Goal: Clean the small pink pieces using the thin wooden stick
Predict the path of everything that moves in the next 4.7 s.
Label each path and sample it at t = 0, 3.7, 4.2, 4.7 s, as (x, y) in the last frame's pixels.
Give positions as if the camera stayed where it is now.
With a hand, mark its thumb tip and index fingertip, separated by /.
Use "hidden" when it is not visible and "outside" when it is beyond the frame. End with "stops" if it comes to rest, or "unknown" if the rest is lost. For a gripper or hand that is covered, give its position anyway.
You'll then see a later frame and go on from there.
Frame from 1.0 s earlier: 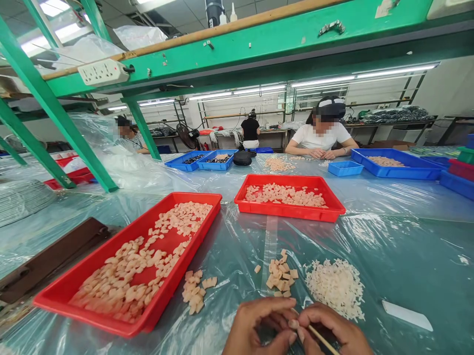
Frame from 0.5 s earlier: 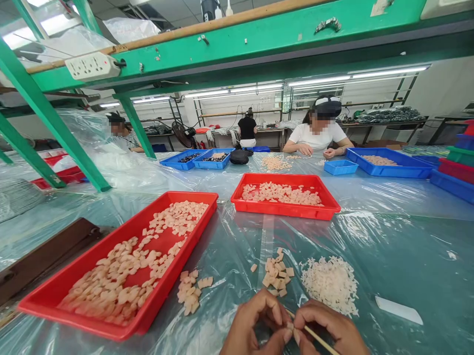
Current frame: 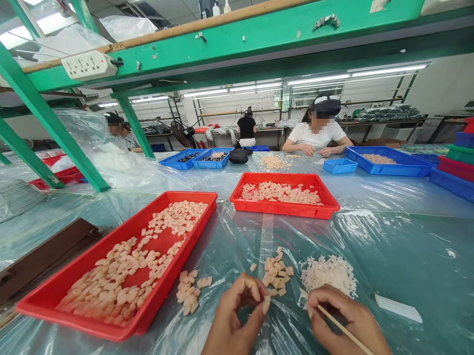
left hand: (271, 301)/(262, 308) (252, 289)/(257, 271) (215, 283)/(221, 285) (295, 340)/(286, 328)

